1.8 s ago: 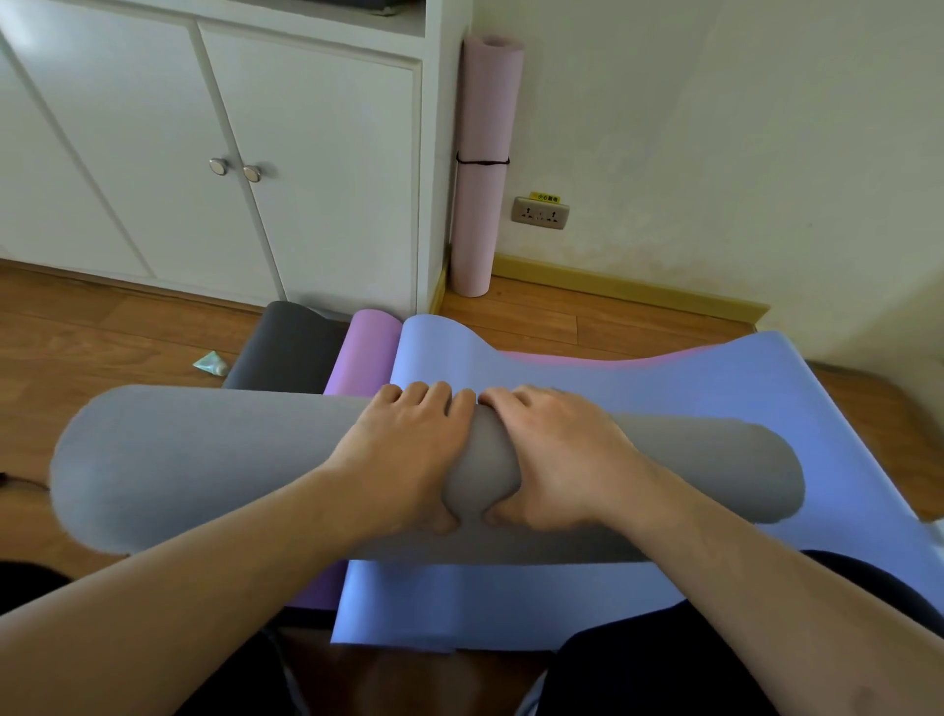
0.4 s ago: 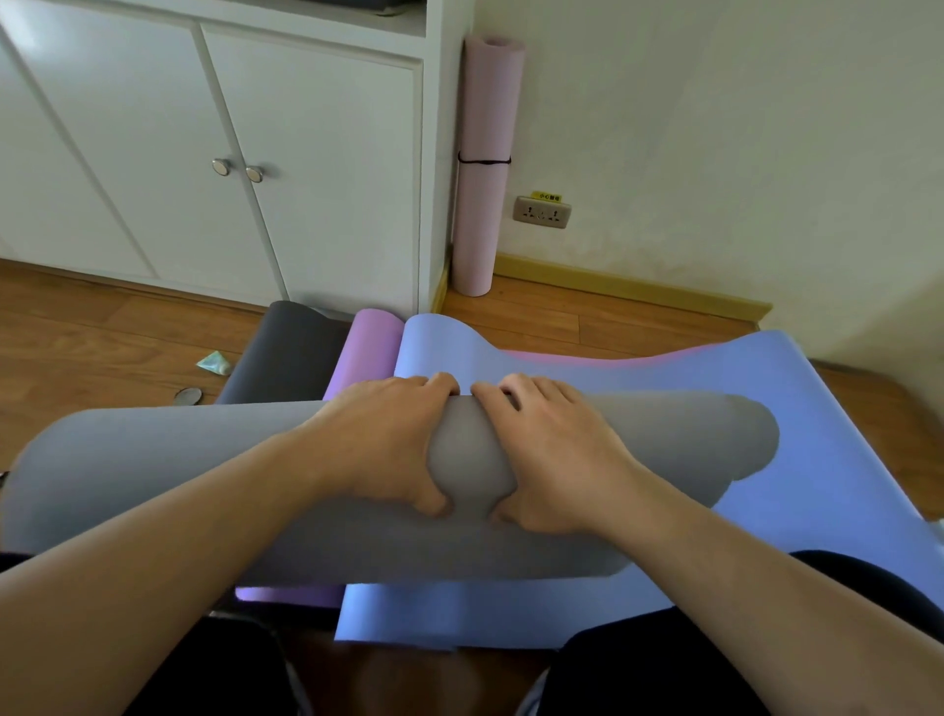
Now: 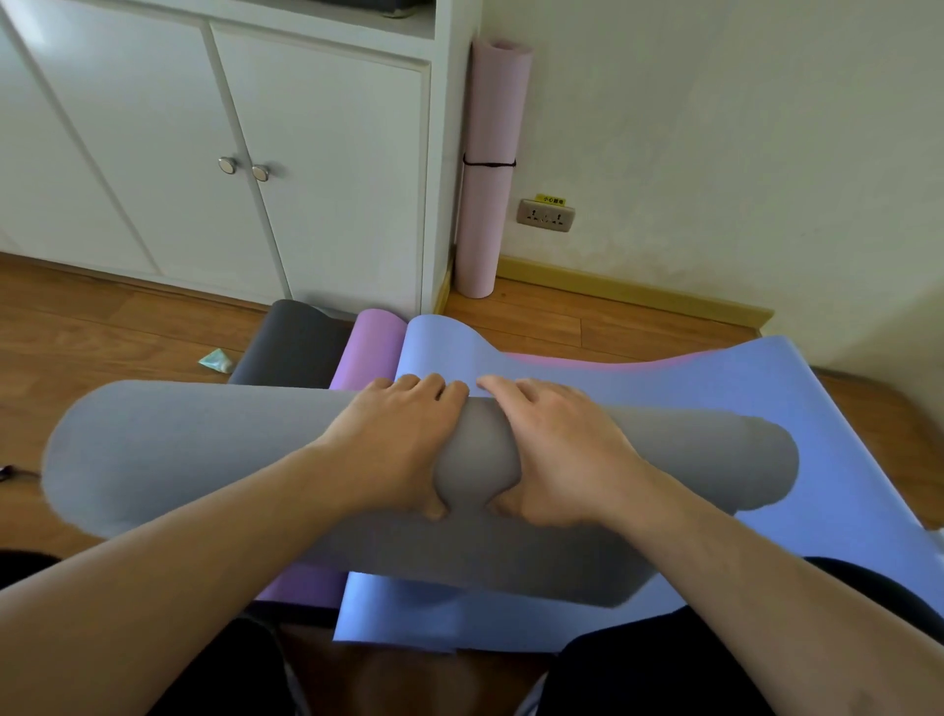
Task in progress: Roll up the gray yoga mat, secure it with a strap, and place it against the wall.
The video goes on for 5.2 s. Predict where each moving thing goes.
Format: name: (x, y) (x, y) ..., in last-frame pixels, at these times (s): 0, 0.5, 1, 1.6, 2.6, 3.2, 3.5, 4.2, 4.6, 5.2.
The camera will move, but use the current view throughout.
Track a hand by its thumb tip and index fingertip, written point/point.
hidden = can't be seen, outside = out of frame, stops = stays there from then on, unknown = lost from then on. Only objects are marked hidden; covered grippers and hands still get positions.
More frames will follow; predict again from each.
left hand: (450, 509)/(455, 412) (462, 533)/(477, 397) (462, 514)/(456, 414) (449, 513)/(454, 405) (453, 505)/(453, 404) (457, 500)/(459, 398) (448, 523)/(466, 397) (453, 507)/(460, 411) (462, 533)/(470, 401) (463, 550)/(477, 398)
right hand: (480, 501)/(477, 382) (476, 512)/(481, 405) (478, 511)/(473, 398) (482, 499)/(474, 393) (492, 512)/(480, 379) (486, 515)/(473, 376) (483, 509)/(483, 401) (479, 507)/(476, 381) (482, 511)/(480, 404) (481, 520)/(481, 410)

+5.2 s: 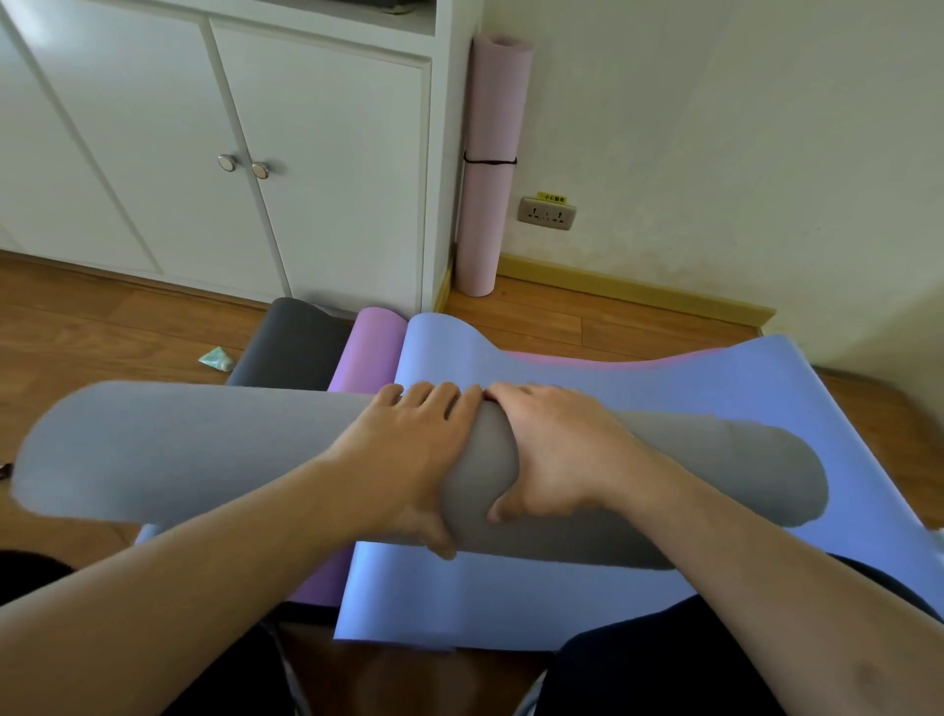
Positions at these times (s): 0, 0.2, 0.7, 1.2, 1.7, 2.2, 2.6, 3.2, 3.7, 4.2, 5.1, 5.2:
gray yoga mat: (450, 465) (449, 454) (434, 455) (374, 445) (395, 436) (479, 402) (548, 304) (803, 362) (689, 422) (615, 421) stops
left hand: (464, 550)/(478, 396) (448, 517)/(467, 406) (457, 538)/(470, 401) (411, 496)/(421, 400) (469, 536)/(490, 372) (475, 524)/(507, 341) (505, 452)/(498, 208) (758, 421)/(661, 169) (686, 473)/(641, 323) (621, 443)/(591, 342) (550, 304)/(561, 311) (550, 301)/(560, 307)
right hand: (483, 519)/(482, 409) (477, 506)/(479, 404) (472, 507)/(474, 400) (494, 522)/(482, 352) (466, 502)/(497, 404) (487, 384)/(499, 396) (598, 288)/(555, 310) unknown

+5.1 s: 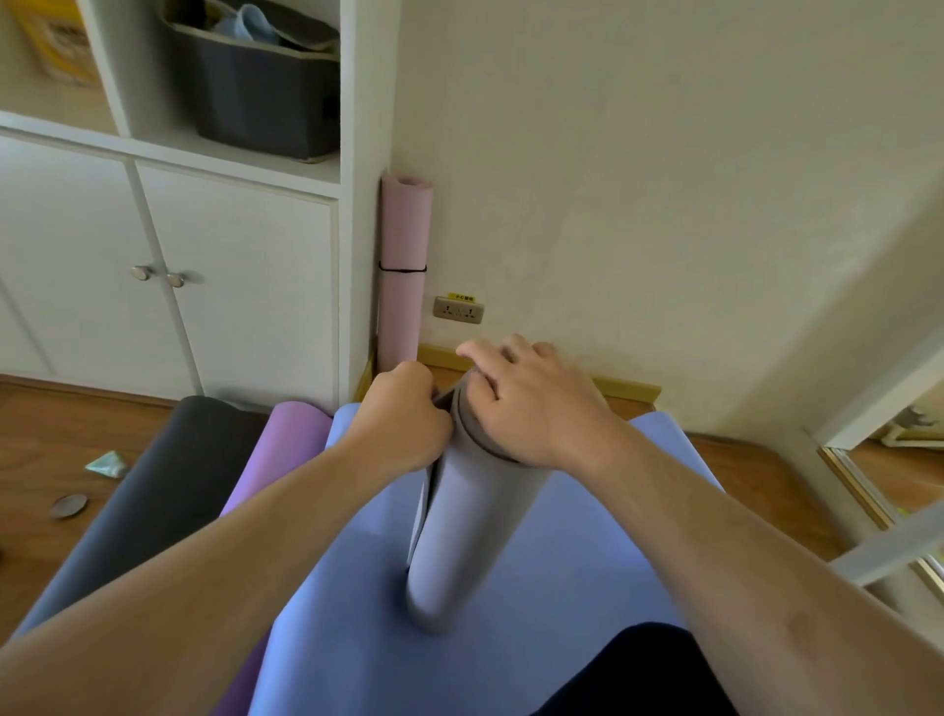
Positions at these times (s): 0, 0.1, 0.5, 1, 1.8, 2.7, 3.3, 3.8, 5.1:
gray yoga mat: (472, 509) (468, 512) (468, 505) (479, 486) (479, 507) (590, 515) (723, 639) (611, 605) (619, 530)
left hand: (416, 414)/(420, 422) (417, 411)/(419, 419) (427, 402)/(432, 415) (446, 376)/(454, 389) (544, 433)/(472, 406) (684, 488)/(649, 405) (821, 688)/(820, 599) outside/(734, 714) (675, 492)/(644, 379)
right hand: (479, 372)/(463, 355) (471, 378)/(467, 366) (464, 338)/(483, 383) (489, 333)/(500, 350) (498, 332)/(496, 346) (669, 507)/(639, 387) (815, 650)/(822, 606) outside (775, 457)/(759, 385)

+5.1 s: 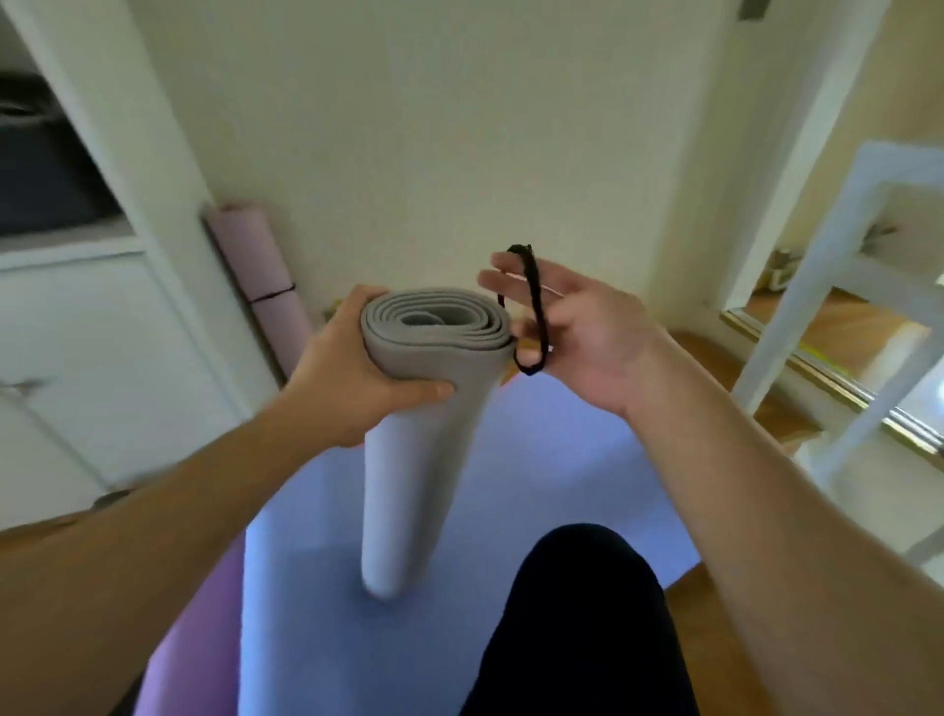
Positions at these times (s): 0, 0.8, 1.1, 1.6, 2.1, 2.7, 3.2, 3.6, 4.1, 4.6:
gray yoga mat: (422, 450) (385, 534) (388, 541) (405, 539) (418, 541) (429, 533) (443, 523) (455, 522) (466, 516) (453, 484)
black elastic loop strap: (528, 310) (251, 419) (281, 432) (315, 431) (334, 445) (398, 494) (422, 555) (435, 573) (449, 585) (448, 549)
left hand: (453, 398)/(405, 310) (358, 492)/(293, 400) (325, 459)/(319, 428) (276, 433)/(311, 426) (314, 436)/(328, 420) (332, 442)/(349, 437) (353, 508)/(363, 515) (358, 547)/(365, 539) (389, 559)/(394, 569) (386, 540)/(408, 528)
right hand: (530, 332)/(495, 275) (317, 489)/(267, 380) (330, 494)/(307, 432) (321, 513)/(356, 360) (348, 509)/(383, 382) (407, 347)/(407, 424) (454, 491)/(426, 491) (467, 518)/(436, 510) (486, 510)/(474, 521) (489, 496)/(469, 508)

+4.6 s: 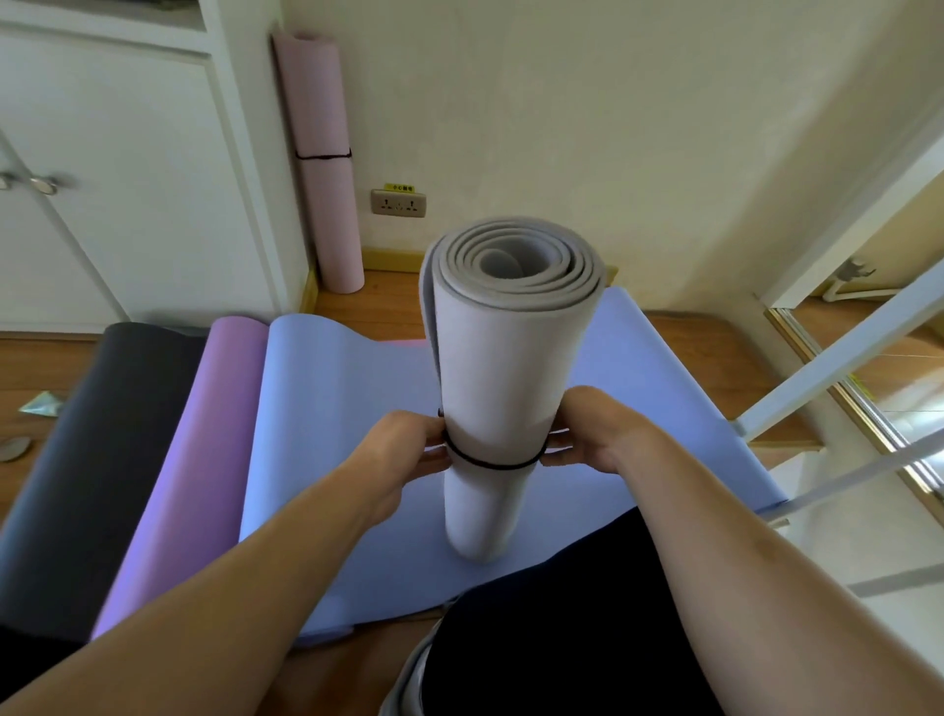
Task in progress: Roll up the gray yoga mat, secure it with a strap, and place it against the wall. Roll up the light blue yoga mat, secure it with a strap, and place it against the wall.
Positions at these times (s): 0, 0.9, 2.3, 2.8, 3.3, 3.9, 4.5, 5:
gray yoga mat: (499, 406) (473, 386) (383, 168) stops
black elastic loop strap: (493, 465) (478, 428) (384, 183) (393, 171) stops
light blue yoga mat: (553, 495) (553, 495) (553, 495) (553, 495) (553, 495) (553, 495) (553, 495) (431, 353)
left hand: (441, 438)/(463, 434) (494, 387)/(445, 291) (384, 130)/(360, 96) (382, 132)/(376, 99) (375, 150)/(367, 119) (305, 320)/(316, 303) (305, 496)/(286, 518) (375, 413)/(333, 433)
right hand: (549, 427)/(526, 432) (514, 378)/(519, 322) (374, 110)/(386, 74) (396, 102)/(400, 44) (412, 127)/(416, 71) (354, 345)/(348, 335) (303, 550)/(328, 512) (390, 499)/(385, 488)

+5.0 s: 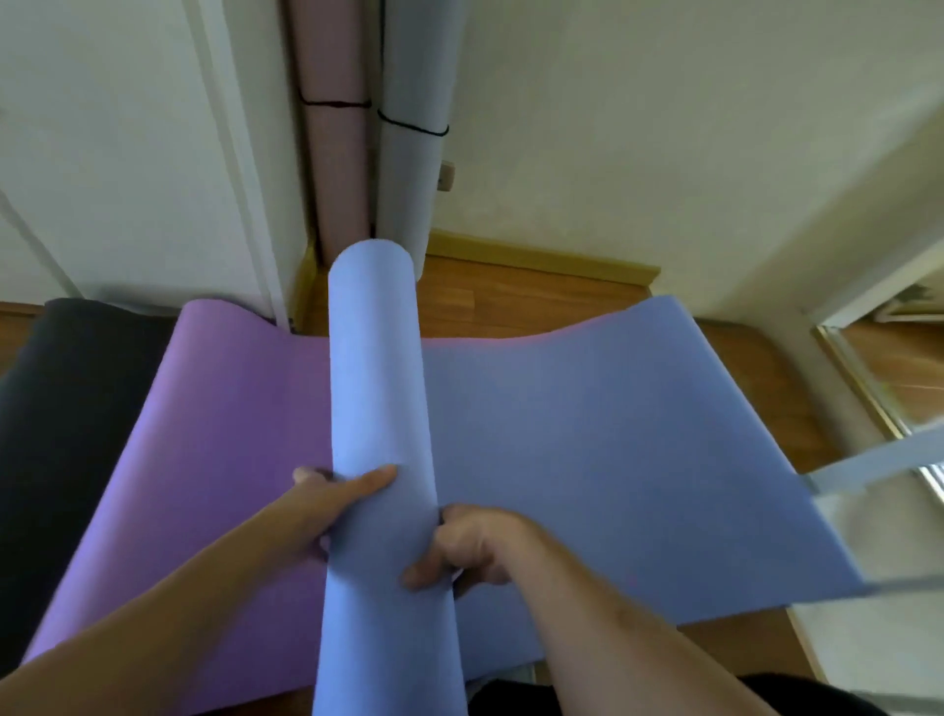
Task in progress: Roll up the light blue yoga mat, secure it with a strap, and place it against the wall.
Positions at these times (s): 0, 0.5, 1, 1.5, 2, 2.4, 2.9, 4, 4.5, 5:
light blue yoga mat: (531, 465) (643, 486) (627, 487) (618, 454) (656, 91) (396, 283) (319, 467) (352, 456) (342, 472) (364, 485)
left hand: (400, 469)/(340, 479) (618, 462)/(583, 433) (600, 481)/(581, 446) (616, 447)/(598, 401) unknown
right hand: (412, 588)/(405, 564) (761, 488)/(770, 479) (769, 538)/(839, 534) (738, 491)/(740, 461) (727, 315)/(710, 274) outside (441, 448)/(471, 448) (452, 588)/(464, 507) (482, 529)/(462, 507) (418, 540)/(462, 453)

